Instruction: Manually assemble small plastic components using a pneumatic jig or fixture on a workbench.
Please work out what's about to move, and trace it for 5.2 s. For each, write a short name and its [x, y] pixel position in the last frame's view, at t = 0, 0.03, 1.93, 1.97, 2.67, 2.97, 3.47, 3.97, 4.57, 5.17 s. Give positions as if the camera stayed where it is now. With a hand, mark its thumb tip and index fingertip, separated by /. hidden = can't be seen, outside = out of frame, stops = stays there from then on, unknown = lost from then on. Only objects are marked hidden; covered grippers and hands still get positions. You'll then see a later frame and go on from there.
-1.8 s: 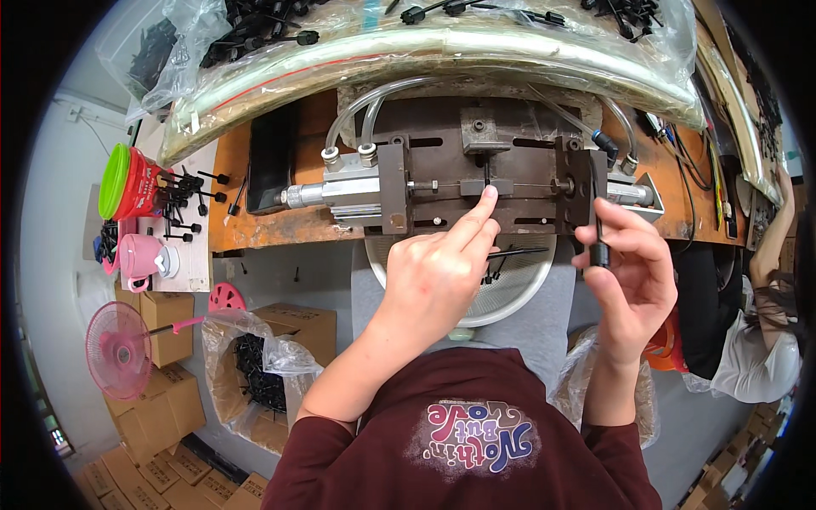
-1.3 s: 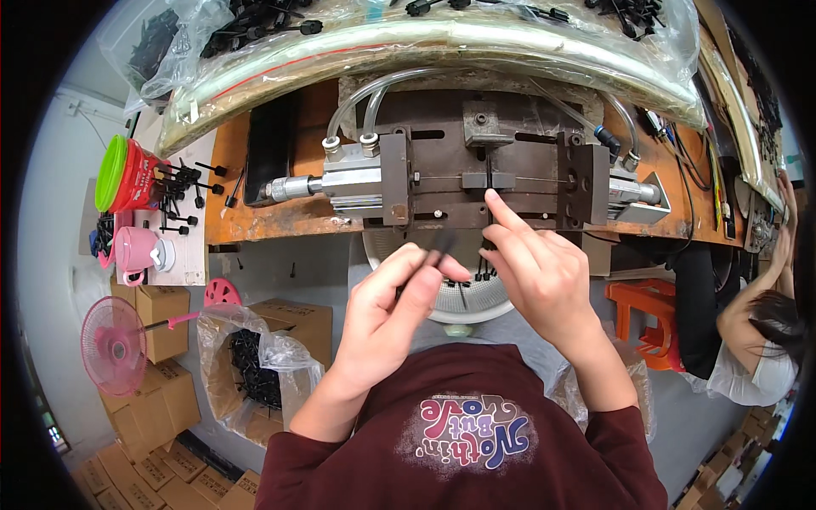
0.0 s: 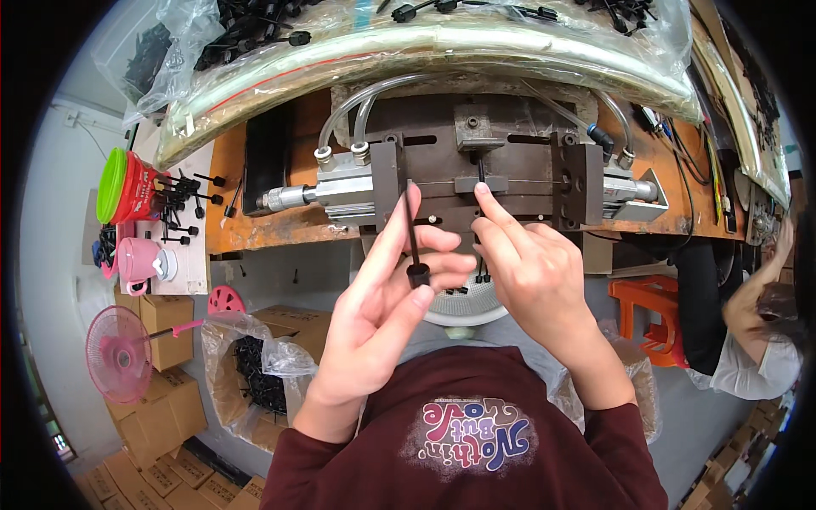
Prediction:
black plastic stem with cap: [413, 237] [417, 226] [485, 198] [485, 198] hidden hidden hidden hidden hidden hidden
black plastic stem with cap: hidden hidden [531, 233] [530, 233] [483, 180] [480, 181] hidden hidden hidden hidden
black plastic stem with cap: hidden hidden [556, 174] [550, 178] [628, 221] [563, 212] [482, 187] [479, 177] hidden hidden
left hand: [439, 289]/[410, 193] [438, 289]/[407, 192] [516, 289]/[524, 242] [515, 292]/[525, 250] [487, 248]/[488, 227] [482, 249]/[484, 228] [470, 339]/[469, 312] [493, 347]/[490, 324] [477, 340]/[474, 334] [456, 324]/[450, 322]
right hand: [494, 253]/[491, 233] [495, 253]/[492, 232] [541, 170]/[534, 170] [538, 173]/[528, 172] [698, 258]/[625, 175] [535, 288]/[562, 250] [491, 256]/[493, 240] [484, 253]/[487, 230] outside outside

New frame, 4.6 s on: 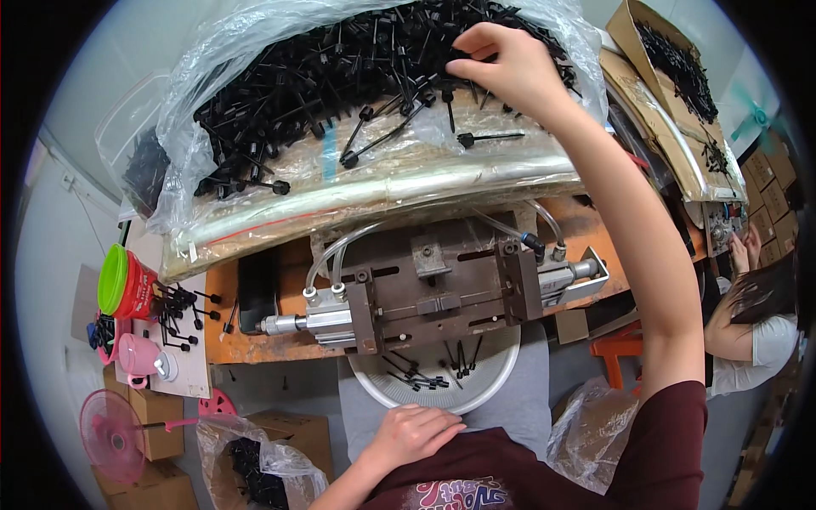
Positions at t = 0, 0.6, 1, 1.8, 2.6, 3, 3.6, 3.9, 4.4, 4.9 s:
left hand: [458, 426]/[455, 422] [439, 416]/[433, 415] [432, 413]/[430, 413] [447, 422]/[441, 422] [428, 418]/[429, 402] [423, 412]/[428, 397] [439, 418]/[439, 409] [439, 427]/[444, 418] [445, 424]/[449, 414] [450, 425]/[455, 417]
right hand: [451, 67]/[461, 44] [344, 44]/[384, 8] [365, 47]/[386, 22] [431, 89]/[389, 68] [449, 359]/[447, 339] [454, 431]/[448, 414] [446, 443]/[442, 431] [487, 403]/[484, 389] [468, 137]/[444, 107] [438, 128]/[436, 107]

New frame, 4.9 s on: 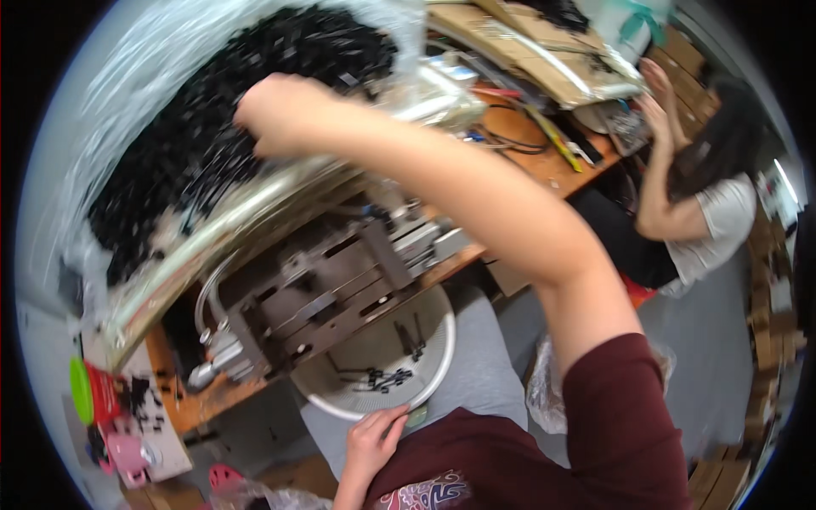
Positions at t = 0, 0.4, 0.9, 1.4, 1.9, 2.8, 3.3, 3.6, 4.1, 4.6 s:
bunch of black plastic stems: hidden hidden [363, 351] [411, 334] [415, 320] [407, 324] [392, 323] hidden hidden hidden
black plastic stem with cap: hidden hidden [328, 338] [324, 307] [321, 301] hidden hidden hidden hidden hidden
black plastic stem with cap: hidden hidden hidden hidden hidden hidden hidden [348, 336] [323, 302] [322, 316]
black plastic stem with cap: hidden hidden hidden hidden hidden hidden hidden [368, 324] [399, 306] [353, 309]
left hand: [403, 419]/[404, 410] [380, 416]/[377, 402] [362, 382]/[336, 360] [352, 358]/[338, 348] [350, 353]/[339, 343] [352, 356]/[341, 339] [375, 371]/[358, 348] [372, 383]/[358, 356] [348, 353]/[340, 333] [229, 279]/[217, 257]
right hand: [265, 149]/[261, 130] [266, 44]/[270, 54] [355, 373]/[351, 367] [397, 342]/[389, 334] [410, 329]/[398, 313] [400, 323]/[389, 309] [390, 338]/[381, 328] [374, 335]/[364, 318] [424, 371]/[408, 297] [377, 346]/[361, 330]

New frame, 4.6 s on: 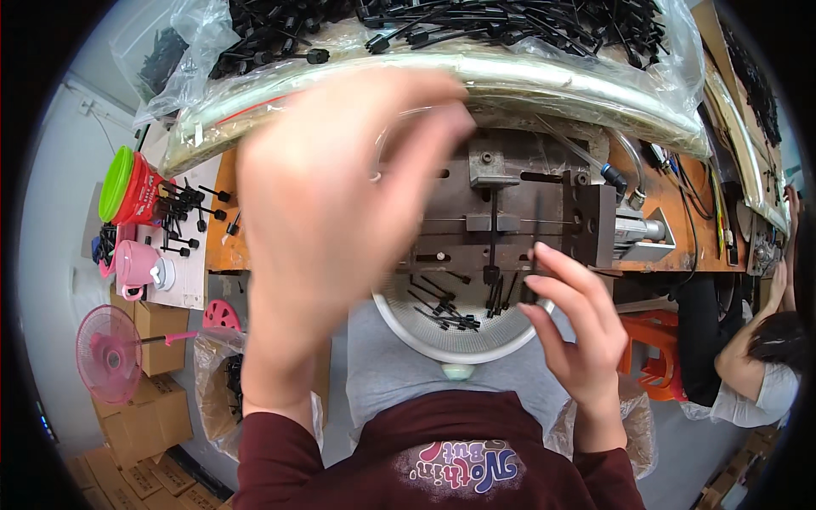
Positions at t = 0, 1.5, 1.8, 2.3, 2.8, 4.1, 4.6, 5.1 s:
bunch of black plastic stems: hidden [414, 18] [457, 16] [588, 37] [516, 260] [582, 276] [620, 250] [611, 270]
left hand: [436, 132]/[441, 94] [485, 293]/[489, 274] [484, 291]/[488, 274] [511, 350]/[507, 290] [502, 324]/[485, 266] [514, 350]/[522, 318] [488, 317]/[487, 294] [486, 296]/[493, 272]
right hand: [529, 305]/[535, 282] [432, 21]/[421, 5] outside [572, 58]/[567, 21] [515, 276]/[512, 230] [596, 254]/[587, 244] [655, 230]/[646, 217] [637, 242]/[624, 232]

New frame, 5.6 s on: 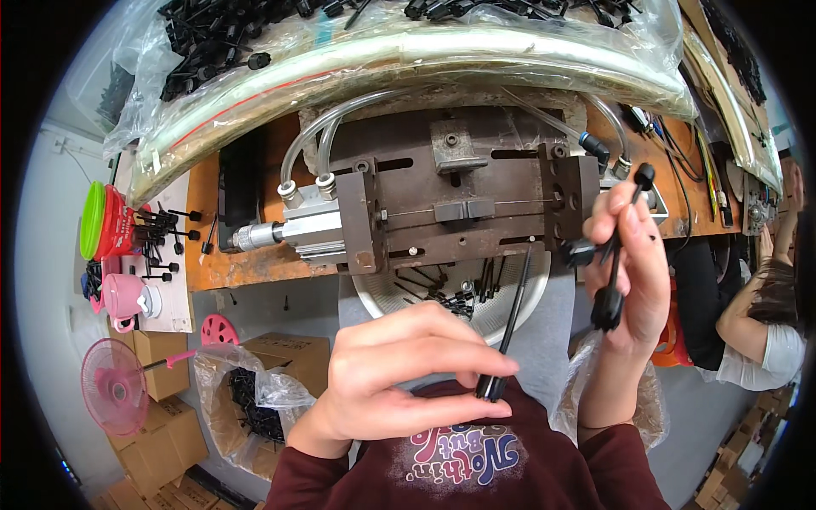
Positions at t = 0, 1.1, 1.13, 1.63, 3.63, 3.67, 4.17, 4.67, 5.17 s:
bunch of black plastic stems: [612, 255] [570, 260] [574, 256] [610, 237] hidden hidden hidden hidden hidden
black plastic stem with cap: [509, 329] [468, 245] [468, 245] hidden hidden hidden hidden hidden hidden
black plastic stem with cap: hidden [538, 326] [536, 331] [466, 206] hidden hidden hidden hidden hidden
black plastic stem with cap: hidden hidden hidden hidden hidden hidden [425, 89] [464, 217] [465, 199]
left hand: [496, 406]/[500, 356] [505, 388]/[523, 354] [503, 395]/[520, 362] [469, 286]/[472, 261] [437, 11]/outside [438, 10]/outside [427, 187]/[430, 110] [463, 305]/[470, 280] [469, 279]/[470, 257]
right hand: [629, 209]/[612, 201] [576, 241]/[572, 228] [587, 235]/[580, 223] [634, 230]/[618, 212] [471, 281]/[473, 262] [472, 279]/[473, 262] [491, 238]/[501, 205] [516, 18]/outside [521, 29]/outside

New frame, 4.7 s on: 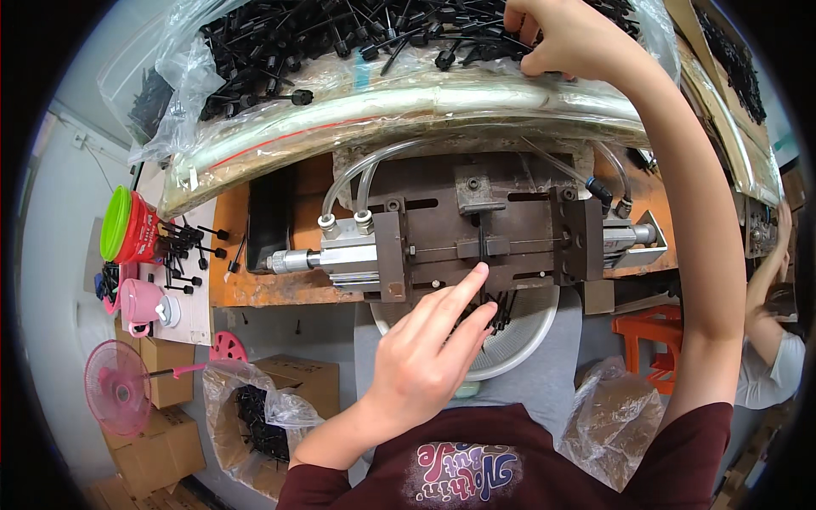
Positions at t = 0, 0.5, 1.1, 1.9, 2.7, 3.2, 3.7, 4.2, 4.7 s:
black plastic stem with cap: [482, 252] [483, 236] [481, 234] hidden hidden hidden hidden hidden hidden
bunch of black plastic stems: hidden [513, 62] [541, 46] [589, 23] [608, 251] [591, 282] [574, 303] [599, 299] [568, 298]
black plastic stem with cap: hidden hidden hidden hidden hidden hidden [497, 287] [483, 242] [486, 274]
left hand: [478, 332]/[486, 309] [484, 309]/[486, 289] [483, 309]/[485, 291] [511, 216]/[473, 124] [481, 318]/[487, 297] [490, 320]/[496, 289] [486, 358]/[497, 329] [488, 311]/[487, 289] [558, 345]/[576, 323]
right hand: [532, 67]/[526, 36] [536, 78]/[525, 48] outside [592, 23]/[575, 21] [603, 249]/[603, 231] [581, 283]/[580, 266] [565, 306]/[567, 290] [594, 298]/[602, 281] [562, 300]/[572, 283]

